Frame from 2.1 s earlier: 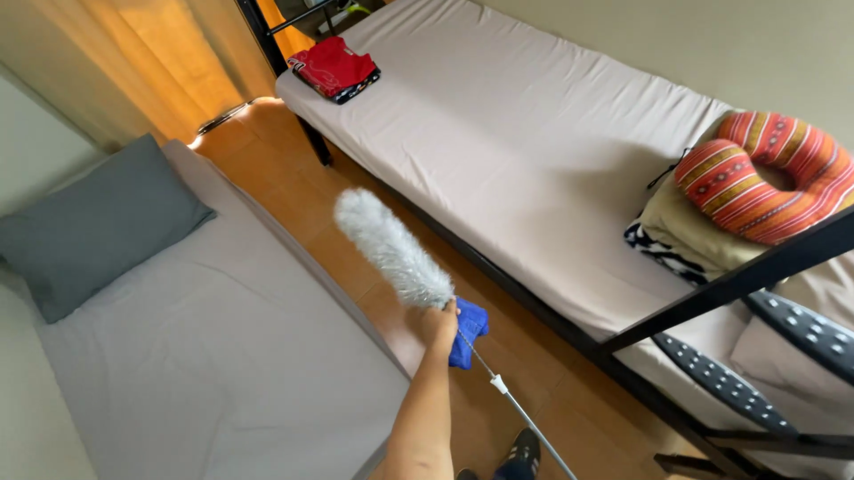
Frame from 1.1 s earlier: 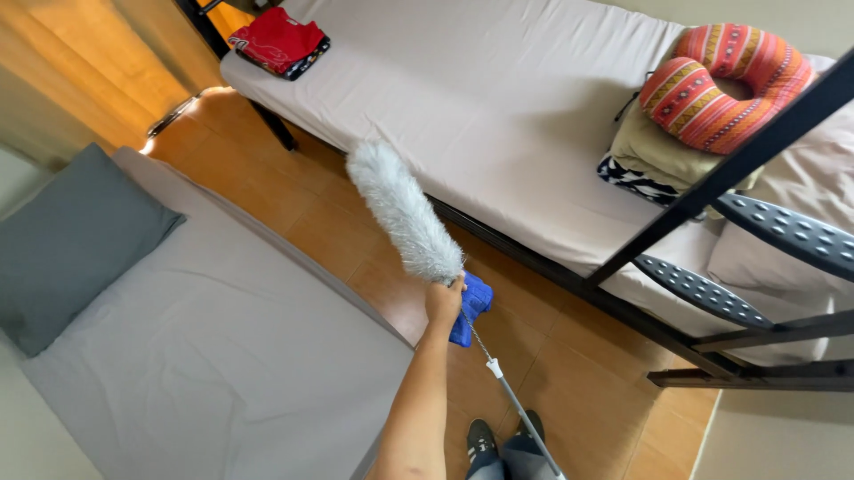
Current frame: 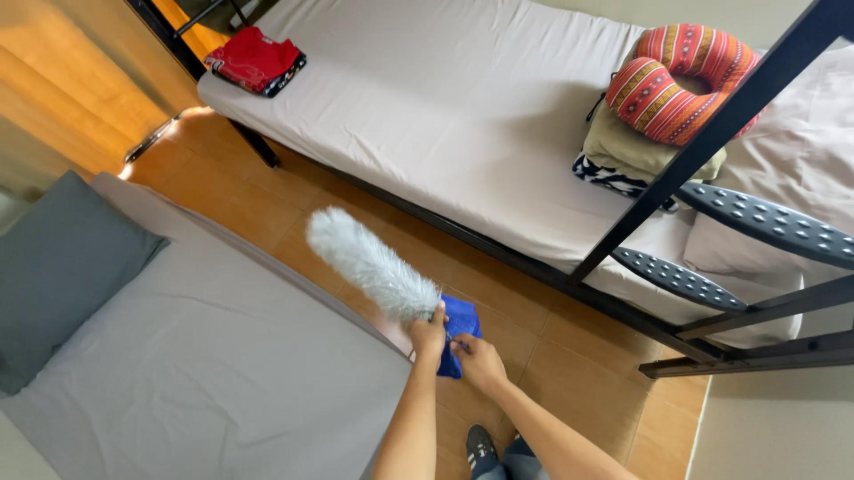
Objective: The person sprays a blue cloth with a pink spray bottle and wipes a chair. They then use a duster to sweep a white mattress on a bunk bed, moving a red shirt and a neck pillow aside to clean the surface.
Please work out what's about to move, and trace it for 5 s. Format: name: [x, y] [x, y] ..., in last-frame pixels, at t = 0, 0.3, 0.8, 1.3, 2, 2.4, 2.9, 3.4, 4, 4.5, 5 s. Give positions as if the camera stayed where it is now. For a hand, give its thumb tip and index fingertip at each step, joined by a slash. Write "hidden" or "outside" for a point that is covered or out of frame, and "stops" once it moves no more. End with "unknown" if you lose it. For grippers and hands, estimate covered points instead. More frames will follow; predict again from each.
gray fluffy duster: [379, 269] [375, 318] [392, 324] [419, 305] [423, 252] [412, 290] [430, 271] [435, 278] [453, 225] [505, 171] [484, 132]
blue cloth: [460, 327] [456, 364] [472, 375] [487, 373] [486, 327] [480, 350] [495, 339] [499, 347] [486, 301] [464, 272] [400, 326]
left hand: [443, 303]/[446, 322] [442, 333]/[446, 351] [463, 345]/[463, 363] [482, 341]/[484, 359] [476, 305]/[479, 320] [471, 325]/[476, 343] [486, 317]/[488, 328] [493, 324]/[493, 338] [495, 287]/[497, 303] [469, 260]/[467, 268] [400, 324]/[394, 313]
right hand: [453, 343]/[454, 340] [456, 369]/[457, 366] [475, 377]/[475, 375] [490, 370]/[491, 367] [484, 339]/[482, 336] [484, 356]/[482, 357] [492, 352]/[491, 353] [498, 357]/[497, 356] [508, 306]/[505, 306] [512, 237]/[509, 238] [493, 207]/[487, 204]

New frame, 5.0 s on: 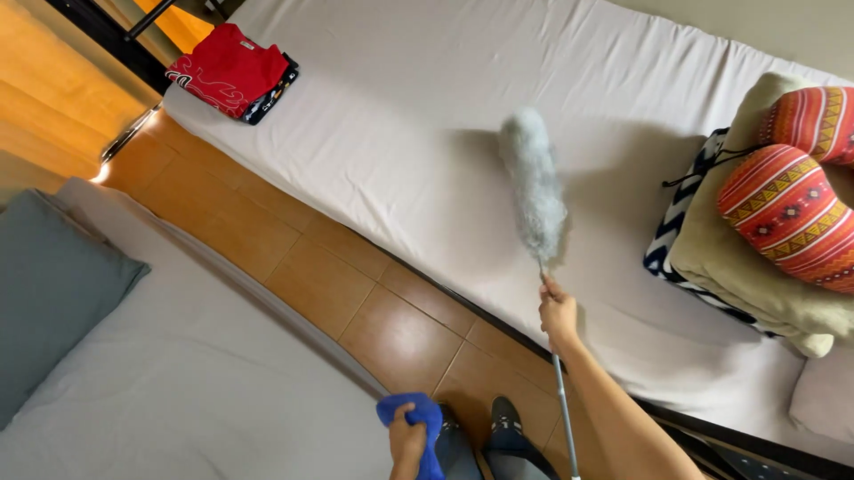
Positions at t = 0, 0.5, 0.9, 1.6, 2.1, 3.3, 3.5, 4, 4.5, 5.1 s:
gray fluffy duster: [535, 191] [473, 209] [381, 257] [447, 229] [418, 284] [659, 240] [564, 246] [682, 213] [498, 197] [577, 196]
blue cloth: [416, 423] [472, 365] [457, 397] [456, 399] [462, 405] [464, 416] [465, 410] [462, 407] [443, 414] [478, 388]
left hand: [417, 422]/[410, 403] [477, 366]/[485, 367] [461, 375]/[466, 374] [464, 391]/[464, 386] [467, 394]/[470, 390] [466, 413]/[468, 409] [467, 409]/[467, 405] [460, 421]/[461, 415] [447, 423]/[446, 416] [479, 373]/[482, 375]
right hand: [540, 296]/[532, 287] [494, 319]/[492, 308] [467, 342]/[462, 325] [510, 324]/[501, 304] [512, 362]/[500, 336] [627, 341]/[628, 327] [591, 359]/[581, 333] [647, 304]/[646, 289] [571, 297]/[562, 276] [567, 288]/[567, 278]

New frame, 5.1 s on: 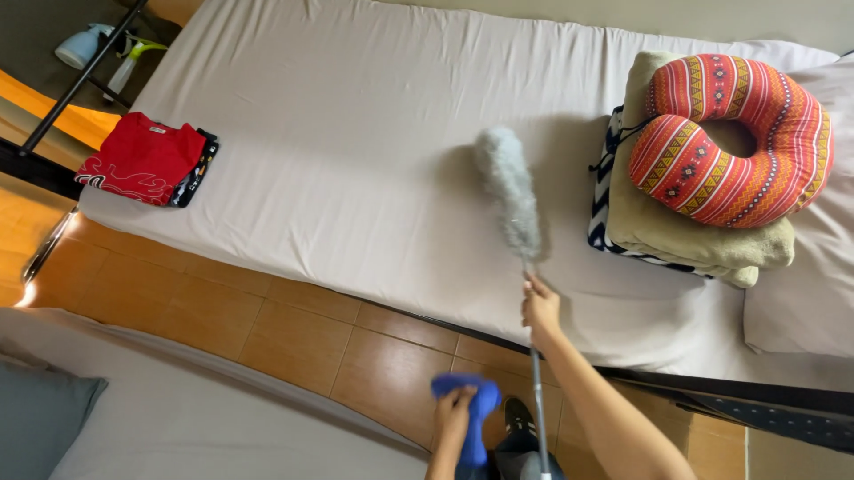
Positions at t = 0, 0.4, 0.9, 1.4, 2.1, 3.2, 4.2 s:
gray fluffy duster: [512, 197] [568, 129] [488, 128] [447, 120] [448, 116] [388, 121] [433, 135]
blue cloth: [471, 404] [533, 316] [530, 230] [529, 245] [459, 222] stops
left hand: [471, 388]/[475, 389] [548, 331]/[534, 330] [565, 308]/[558, 303] [542, 317]/[532, 324] [487, 274]/[476, 270] [401, 210]/[422, 216] [426, 223]/[441, 234]
right hand: [528, 283]/[526, 273] [552, 235]/[553, 224] [534, 212]/[528, 205] [519, 184]/[514, 182] [460, 192]/[457, 189] [410, 203]/[402, 198] [432, 217]/[426, 214]

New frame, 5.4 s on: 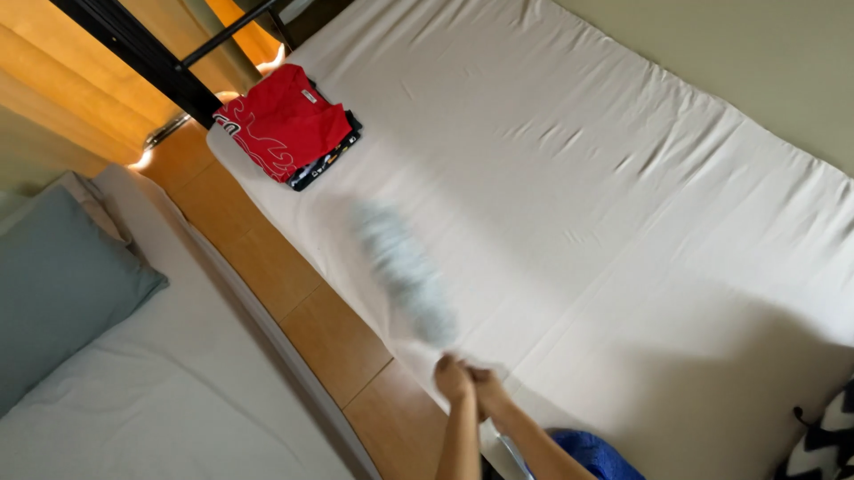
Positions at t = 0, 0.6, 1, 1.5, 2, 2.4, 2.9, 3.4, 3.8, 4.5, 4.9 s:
gray fluffy duster: [407, 277] [342, 324] [327, 289] [304, 364] [306, 334] [411, 264] [462, 198] [485, 186] stops
folded shirts with red top: [287, 125] [287, 125] [287, 125] [287, 125] [287, 125] [287, 125] [287, 125] [287, 125] [285, 123] [320, 203] [346, 212]
left hand: [450, 355]/[457, 355] [439, 323]/[446, 316] [425, 317]/[426, 311] [412, 353]/[421, 347] [415, 347]/[426, 342] [446, 339]/[452, 338] [446, 304]/[446, 298] [328, 211]/[328, 225] [321, 184]/[324, 193] [350, 289]/[353, 295] [343, 231]/[326, 231]
right hand: [465, 378]/[460, 372] [462, 326]/[452, 329] [443, 318]/[433, 323] [430, 354]/[422, 363] [435, 360]/[427, 356] [458, 357]/[453, 341] [485, 323]/[475, 307] [415, 249]/[428, 235] [366, 186]/[369, 199] [384, 235]/[398, 237] [407, 242]/[421, 245]

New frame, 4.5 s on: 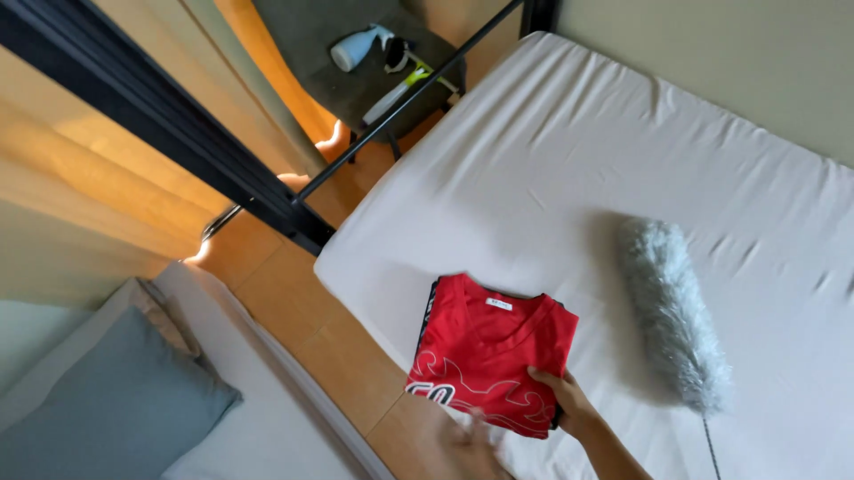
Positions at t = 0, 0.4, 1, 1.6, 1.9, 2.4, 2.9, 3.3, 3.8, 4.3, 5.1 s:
folded shirts with red top: [492, 355] [522, 362] [549, 391] [560, 444] [559, 442] [616, 432] outside outside outside outside outside
left hand: [474, 419]/[472, 421] [462, 346]/[432, 339] [495, 388]/[480, 371] [496, 426]/[475, 409] [491, 419]/[471, 405] [530, 399]/[506, 378] [633, 442]/[602, 412] outside/[673, 468] outside outside outside/[739, 446]
right hand: [532, 363]/[535, 355] [560, 369]/[562, 363] [583, 400]/[582, 388] [592, 444]/[591, 424] [591, 446]/[594, 419] [643, 436]/[644, 398] outside/[775, 456] outside outside outside outside

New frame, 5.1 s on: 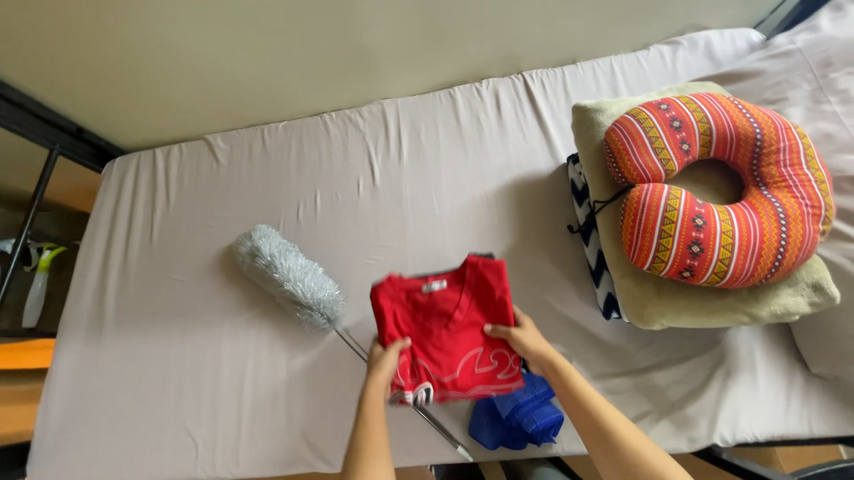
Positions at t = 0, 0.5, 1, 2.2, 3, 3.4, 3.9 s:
gray fluffy duster: [291, 279] [291, 279] [291, 279] [291, 279] [304, 280] [536, 229] [305, 362]
folded shirts with red top: [446, 331] [586, 184] [740, 162] [731, 154] stops
left hand: [408, 339]/[398, 330] [521, 147]/[522, 131] [709, 91]/[715, 72] [548, 204]/[537, 189] [439, 383]/[427, 379] [543, 378]/[553, 383] [467, 454]/[481, 441]
right hand: [485, 330]/[491, 310] [613, 233]/[633, 216] [733, 226]/[706, 222] [600, 335]/[598, 320] [557, 395]/[565, 363] [554, 469]/[556, 452] outside

